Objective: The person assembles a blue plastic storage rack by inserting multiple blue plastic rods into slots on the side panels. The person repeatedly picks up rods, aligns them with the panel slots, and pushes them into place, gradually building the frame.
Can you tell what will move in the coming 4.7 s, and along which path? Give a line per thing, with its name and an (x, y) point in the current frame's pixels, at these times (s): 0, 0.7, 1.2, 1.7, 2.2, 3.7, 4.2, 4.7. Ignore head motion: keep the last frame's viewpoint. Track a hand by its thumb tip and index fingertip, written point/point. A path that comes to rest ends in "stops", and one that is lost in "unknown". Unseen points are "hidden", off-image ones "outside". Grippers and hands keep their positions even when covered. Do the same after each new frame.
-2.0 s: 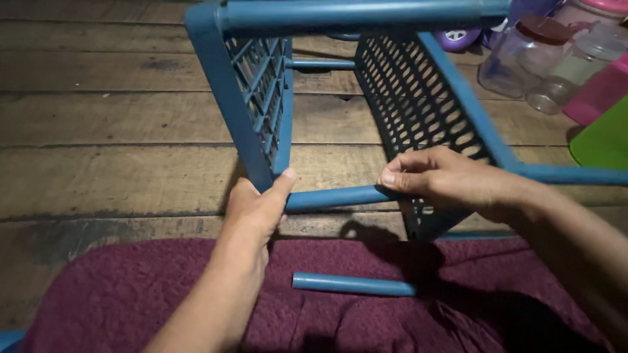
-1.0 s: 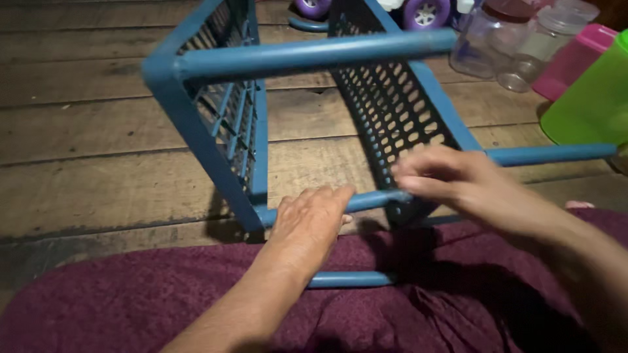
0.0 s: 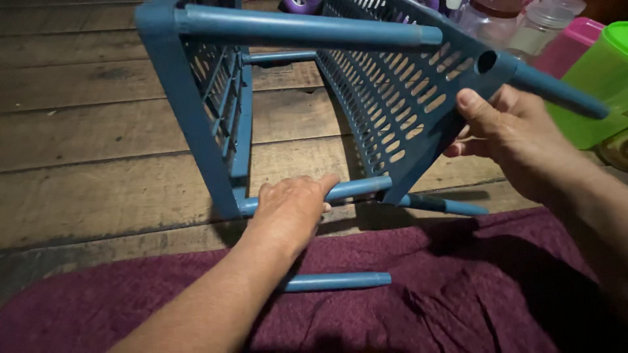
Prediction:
blue plastic rack with perforated shelves: (329, 103) (331, 102) (329, 120) (336, 116) (335, 110) (326, 115) (328, 119) (328, 121)
left hand: (326, 205)/(331, 189) (327, 201)/(346, 194) (320, 221)/(332, 207) (338, 211)/(348, 195) (364, 202)/(348, 191) (380, 168)/(369, 155) (379, 169)/(365, 154) (373, 174)/(361, 162)
right hand: (462, 92)/(448, 113) (442, 82)/(433, 97) (416, 170)/(409, 170) (429, 208)/(415, 195) (417, 200)/(420, 194) (439, 157)/(407, 169) (449, 167)/(448, 142) (435, 174)/(451, 184)

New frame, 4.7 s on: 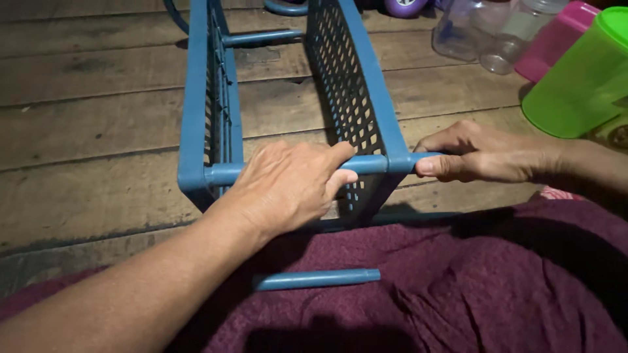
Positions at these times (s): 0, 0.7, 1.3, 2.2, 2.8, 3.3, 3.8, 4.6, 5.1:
blue plastic rack with perforated shelves: (309, 118) (309, 111) (302, 111) (290, 105) (307, 105) (297, 104) (289, 106) (289, 113) (258, 87)
left hand: (355, 174)/(344, 161) (366, 173)/(354, 162) (377, 162)/(357, 158) (369, 158)/(355, 144) (222, 129)/(174, 64) (258, 112)/(256, 70) (372, 180)/(382, 138) (355, 182)/(365, 139) (257, 148)/(242, 116)
right hand: (421, 171)/(439, 180) (397, 117)/(393, 136) (580, 80)/(507, 94) (542, 56)/(485, 82) (418, 137)/(408, 136) (397, 172)/(394, 154) (396, 178)/(392, 174) (375, 181)/(377, 159) (296, 157)/(309, 155)

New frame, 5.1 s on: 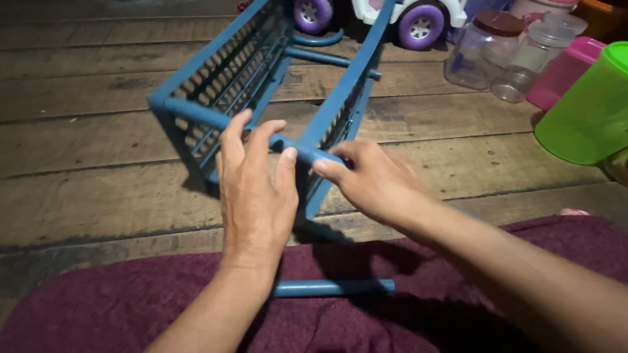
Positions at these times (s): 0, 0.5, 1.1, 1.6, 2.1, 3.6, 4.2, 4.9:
blue plastic rack with perforated shelves: (294, 103) (261, 88) (256, 88) (242, 98) (250, 117) (232, 143) (240, 143) (248, 132)
blue plastic rod: hidden outside outside outside outside (421, 141) (422, 153) (432, 131)
left hand: (291, 155)/(281, 127) (242, 147)/(217, 137) (173, 172)/(151, 140) (185, 141)/(190, 99) (314, 165)/(321, 118) (389, 188)/(373, 170) (404, 203)/(392, 182) (409, 194)/(394, 180)
right hand: (323, 166)/(333, 166) (258, 139)/(241, 142) (332, 86)/(309, 51) (307, 107)/(289, 99) (454, 36)/(449, 39) (404, 114)/(402, 141) (417, 131)/(409, 145) (427, 115)/(405, 139)

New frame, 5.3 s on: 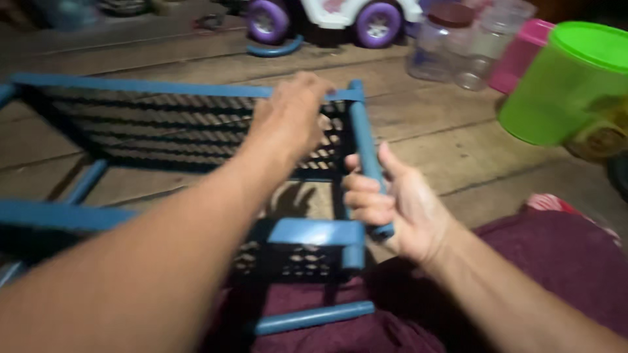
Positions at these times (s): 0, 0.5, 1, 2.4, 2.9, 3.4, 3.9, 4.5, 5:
blue plastic rack with perforated shelves: (186, 181) (212, 176) (207, 179) (143, 201) (155, 188) (151, 188) (160, 188) (209, 177) (221, 180)
blue plastic rod: (371, 167) (370, 187) (472, 257) (401, 263) (415, 176) (384, 170) (390, 193) (378, 166) (376, 166)
left hand: (326, 124)/(331, 97) (327, 105)/(347, 95) (248, 197)/(263, 207) (322, 269)/(331, 227) (311, 207)/(314, 202) (310, 210)/(318, 201) (313, 160)/(314, 151) (334, 100)/(341, 88) (343, 99)/(350, 90)
right hand: (384, 145)/(358, 165) (367, 181)/(359, 206) (490, 297)/(457, 291) (425, 280)/(415, 270) (445, 200)/(433, 226) (402, 184)/(393, 218) (402, 213)/(386, 232) (385, 197)/(382, 219) (384, 196)/(363, 203)

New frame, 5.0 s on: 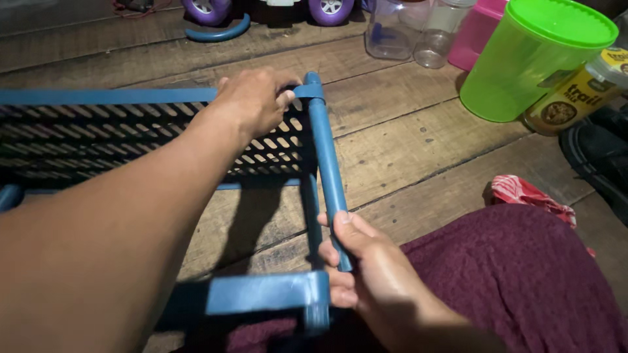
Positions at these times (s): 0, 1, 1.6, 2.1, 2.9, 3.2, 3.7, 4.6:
blue plastic rack with perforated shelves: (152, 206) (51, 265) (60, 278) (52, 266) (47, 263) (48, 264) (40, 270) (33, 262)
blue plastic rod: (331, 181) (284, 197) (294, 212) (275, 231) (272, 214) (274, 216) (260, 237) (256, 224)
left hand: (292, 95)/(299, 83) (326, 328)/(305, 291) (321, 351)/(328, 254) (304, 292)/(300, 236) (306, 289)/(295, 238) (308, 289)/(297, 247) (306, 287)/(291, 242) (307, 291)/(281, 220)
right hand: (343, 211)/(321, 220) (340, 154)/(307, 172) (339, 143)/(306, 162) (318, 167)/(294, 179) (305, 168)/(295, 181) (304, 170)/(293, 181) (296, 181)/(281, 195) (292, 165)/(273, 196)

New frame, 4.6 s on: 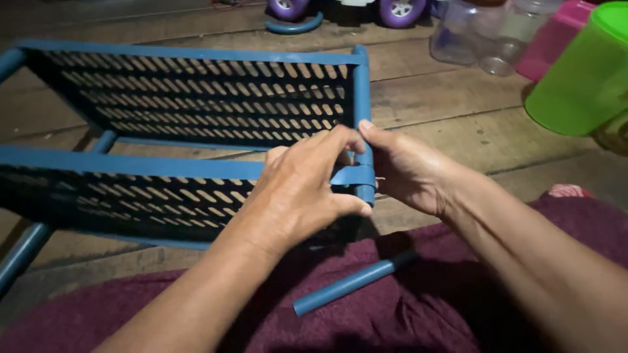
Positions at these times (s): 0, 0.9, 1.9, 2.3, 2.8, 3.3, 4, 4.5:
blue plastic rack with perforated shelves: (186, 152) (203, 150) (221, 138) (216, 148) (204, 135) (210, 132) (222, 132) (220, 133)
blue plastic rod: (363, 116) (366, 120) (371, 64) stops
blue plastic rod: (354, 282) (354, 282) (354, 282) (363, 293) (432, 159) (429, 177) (443, 170) (427, 159)
left hand: (368, 214)/(356, 155) (347, 177)/(336, 165) (294, 156)/(273, 148) (323, 145)/(287, 148) (308, 118)/(266, 127) (314, 120)/(285, 127) (328, 118)/(324, 112) (328, 120)/(322, 113)
right hand: (365, 123)/(343, 150) (385, 83)/(366, 108) (436, 210)/(430, 212) (366, 306)/(355, 288) (425, 183)/(426, 181) (420, 195)/(427, 196) (431, 157)/(406, 169) (416, 173)/(422, 197)

